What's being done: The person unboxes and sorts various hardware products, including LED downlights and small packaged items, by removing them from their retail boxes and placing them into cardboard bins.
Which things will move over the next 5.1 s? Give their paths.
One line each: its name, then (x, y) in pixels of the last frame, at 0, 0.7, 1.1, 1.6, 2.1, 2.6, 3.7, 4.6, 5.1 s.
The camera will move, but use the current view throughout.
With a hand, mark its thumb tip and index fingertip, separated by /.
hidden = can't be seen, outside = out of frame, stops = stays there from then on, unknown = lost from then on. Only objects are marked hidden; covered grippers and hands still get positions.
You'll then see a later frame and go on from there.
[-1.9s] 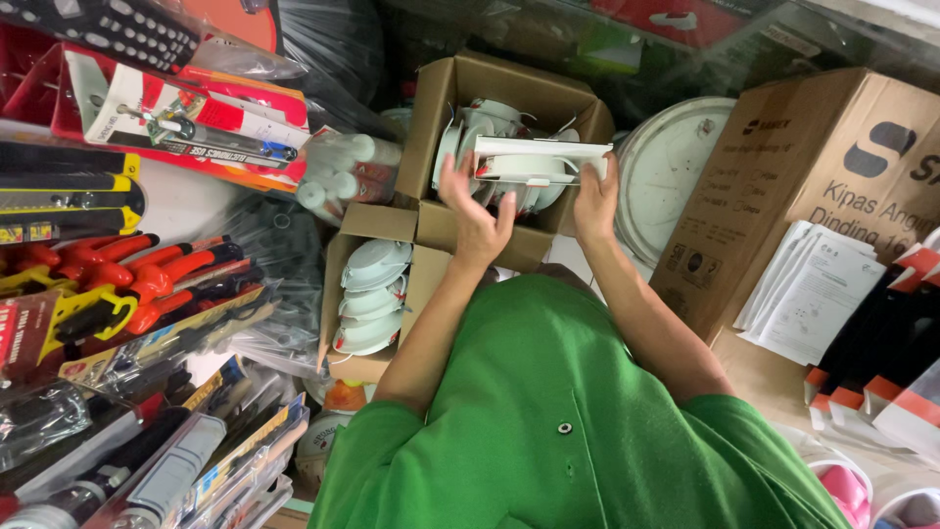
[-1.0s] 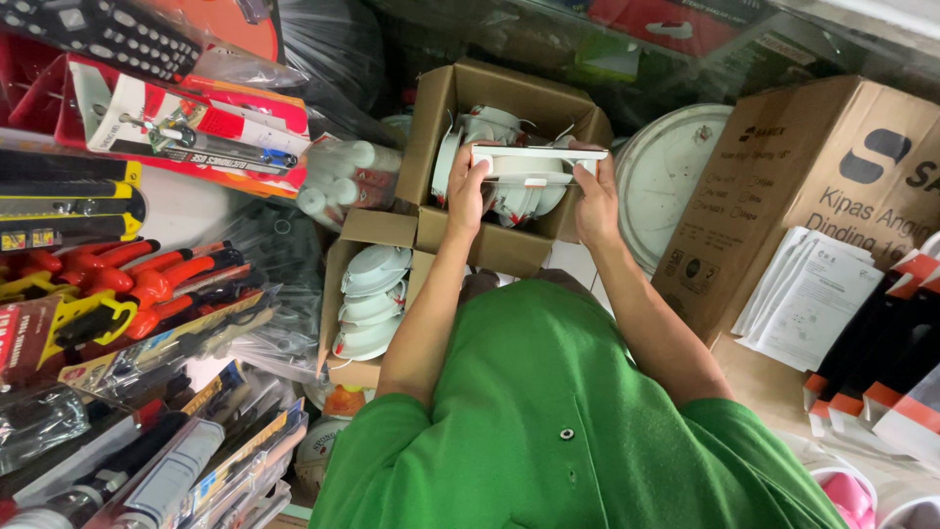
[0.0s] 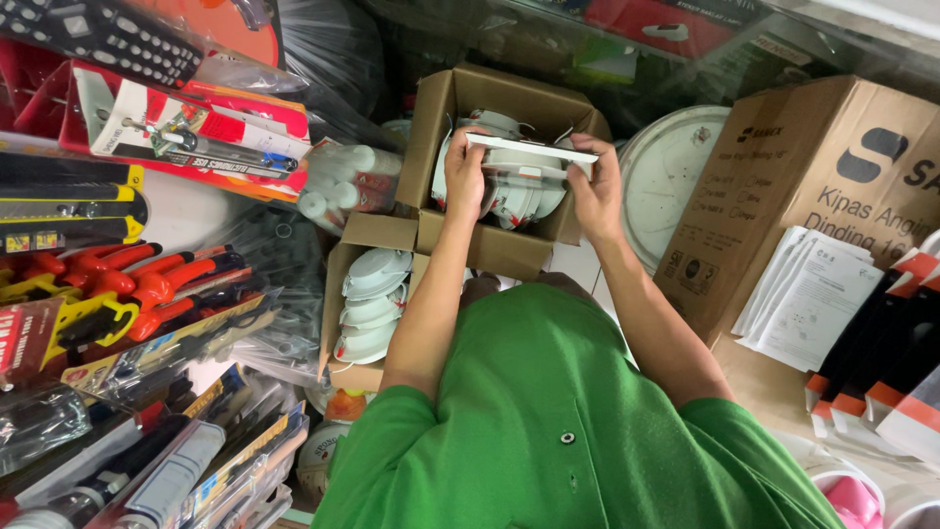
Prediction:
black and orange LED downlight box with lamp inside: (529, 159) (530, 162) (531, 158) (534, 161) (594, 218) (825, 329) (891, 346) (910, 357) (894, 345)
left hand: (481, 141)/(487, 137) (482, 138)/(487, 121) (487, 141)/(483, 115) (491, 140)/(487, 111) (543, 162)/(550, 147) (782, 265)/(796, 239) (862, 308)/(882, 288) (850, 327)/(861, 321) (848, 319)/(870, 309)
right hand: (571, 167)/(580, 145) (574, 160)/(577, 143) (574, 161)/(576, 146) (581, 157)/(582, 145) (672, 189)/(683, 176) (939, 362)/outside (871, 345)/(927, 358) (896, 377)/outside (890, 361)/(922, 377)

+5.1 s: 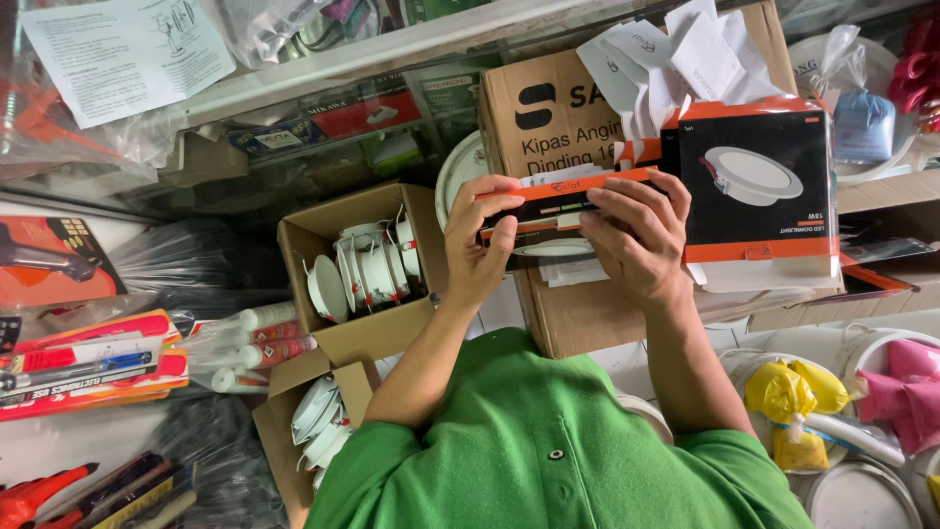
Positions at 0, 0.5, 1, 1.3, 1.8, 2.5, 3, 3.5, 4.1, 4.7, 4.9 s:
black and orange LED downlight box with lamp inside: (558, 210) (561, 209) (561, 215) (565, 214) (586, 209) (580, 215) (582, 241) (472, 277) outside outside outside
left hand: (514, 218)/(517, 203) (513, 224)/(518, 210) (519, 229)/(523, 217) (521, 232)/(521, 219) (519, 233)/(525, 216) (497, 229)/(514, 198) (482, 262)/(503, 233) (470, 320)/(412, 288) (416, 491)/(354, 516) outside outside
right hand: (584, 219)/(586, 218) (575, 231)/(589, 219) (579, 238)/(591, 226) (585, 231)/(600, 197) (689, 197)/(681, 154) (680, 203)/(659, 174) (669, 246)/(662, 185) (533, 268)/(534, 193) (392, 493)/(336, 484) outside outside

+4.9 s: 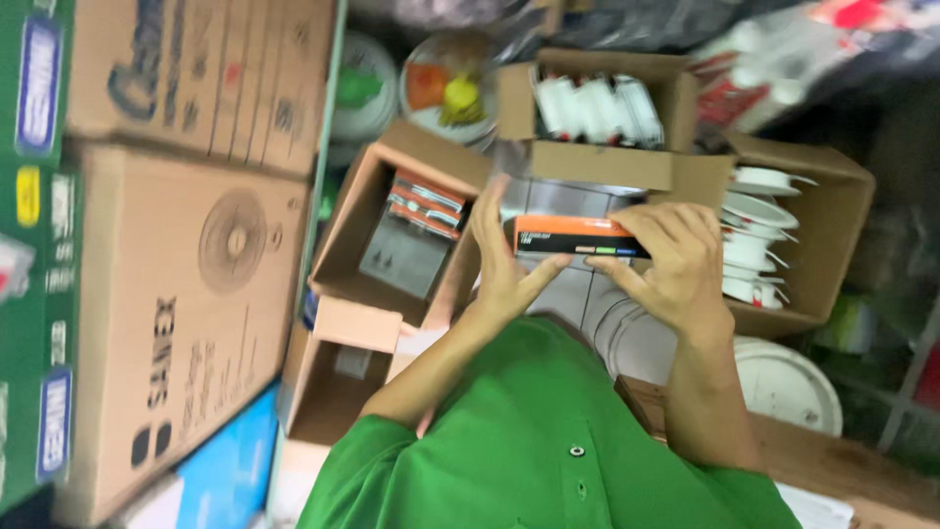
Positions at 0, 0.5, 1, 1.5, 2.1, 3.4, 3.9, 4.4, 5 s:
black and orange LED downlight box with lamp inside: (576, 237) (368, 192) (327, 201) (363, 199) (367, 211) (404, 237) (404, 237) (404, 237) hidden
left hand: (566, 259)/(496, 189) (412, 238)/(376, 212) (358, 208)/(357, 203) (380, 204)/(372, 201) (394, 229)/(385, 217) (515, 261)/(521, 233) (584, 298)/(600, 265) (636, 369)/(667, 346) outside
right hand: (587, 263)/(614, 221) (391, 216)/(408, 187) (346, 218)/(348, 203) (380, 227)/(371, 205) (387, 242)/(377, 217) (511, 274)/(512, 237) (585, 309)/(607, 267) (641, 387)/(674, 366) outside

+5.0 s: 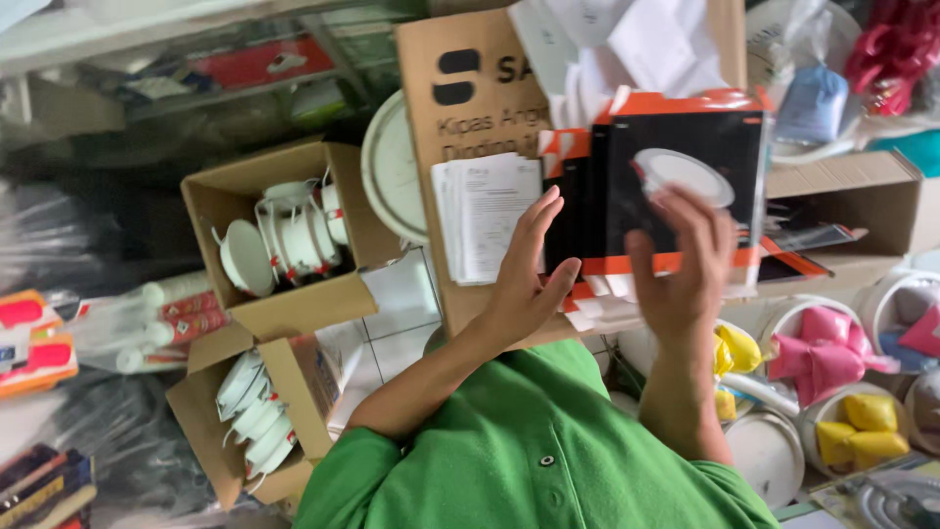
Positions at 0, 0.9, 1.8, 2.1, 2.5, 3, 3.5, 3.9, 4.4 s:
empty black and orange LED downlight box: (683, 188) (663, 166) (553, 204) (577, 210) (595, 212) (581, 221) (600, 231) stops
left hand: (574, 263)/(556, 199) (578, 244)/(545, 186) (481, 217)/(444, 160) (484, 251)/(452, 183) (499, 255)/(495, 217) (505, 273)/(507, 237) (517, 276)/(524, 229) (538, 281)/(543, 246) (512, 251)/(520, 238)
right hand: (638, 234)/(662, 197) (693, 237)/(755, 180) (588, 238)/(618, 197) (597, 234)/(621, 185) (638, 241)/(719, 169) (572, 250)/(596, 209) (584, 264)/(610, 263) (586, 258)/(603, 247) (581, 250)/(595, 255)

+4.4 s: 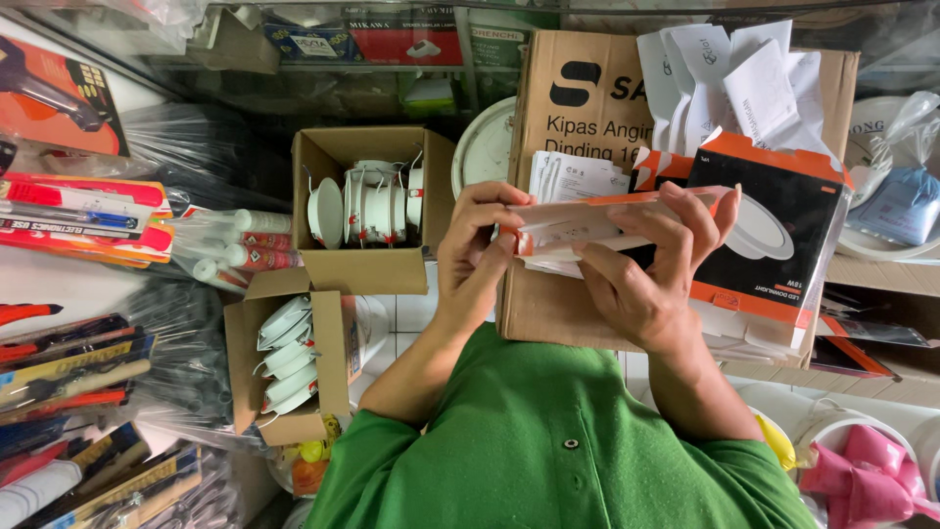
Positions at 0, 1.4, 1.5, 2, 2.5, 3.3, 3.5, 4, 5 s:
empty black and orange LED downlight box: (599, 228) (585, 213) (582, 217) (583, 220) (581, 212) (580, 216) (584, 220) (579, 219) (576, 216)
left hand: (508, 237)/(517, 225) (507, 234)/(512, 227) (505, 230)/(507, 227) (509, 227)/(502, 209) (502, 224)/(484, 181) (491, 216)/(492, 203) (488, 220)/(500, 209) (490, 215)/(502, 201) (486, 217)/(492, 205)
right hand: (582, 247)/(590, 254) (669, 212)/(663, 217) (666, 217)/(664, 216) (674, 226)/(707, 203) (669, 220)/(689, 178) (646, 237)/(665, 225) (650, 243)/(658, 233) (650, 234)/(667, 205) (648, 228)/(674, 204)

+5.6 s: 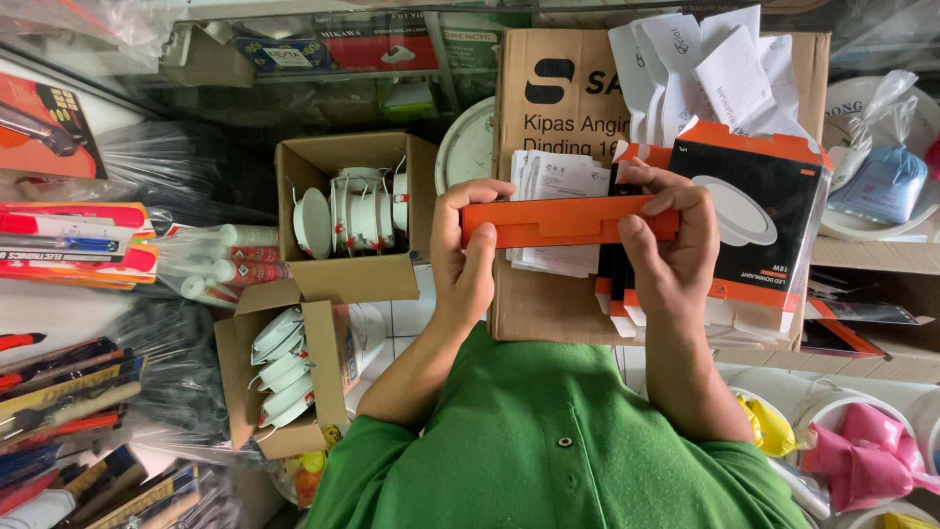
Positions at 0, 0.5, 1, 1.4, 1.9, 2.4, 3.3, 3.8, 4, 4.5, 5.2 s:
empty black and orange LED downlight box: (568, 220) (576, 225) (571, 205) (570, 188) (571, 180) (565, 174) (554, 180) (559, 179) (569, 191) (566, 193) (578, 184)
left hand: (487, 227)/(491, 198) (493, 228)/(507, 203) (497, 231)/(502, 203) (491, 226)/(496, 197) (489, 237)/(508, 202) (486, 234)/(507, 208) (494, 235)/(517, 208) (484, 235)/(506, 193) (507, 234)/(506, 178) (544, 248)/(526, 191) (546, 247)/(531, 187)
right hand: (629, 214)/(651, 211) (625, 219)/(649, 203) (607, 229)/(636, 178) (661, 218)/(669, 146) (661, 216)/(676, 147) (657, 213)/(657, 188) (592, 216)/(625, 190) (588, 239)/(624, 180) (599, 227)/(633, 177) (553, 253)/(565, 217) (545, 258)/(533, 232)

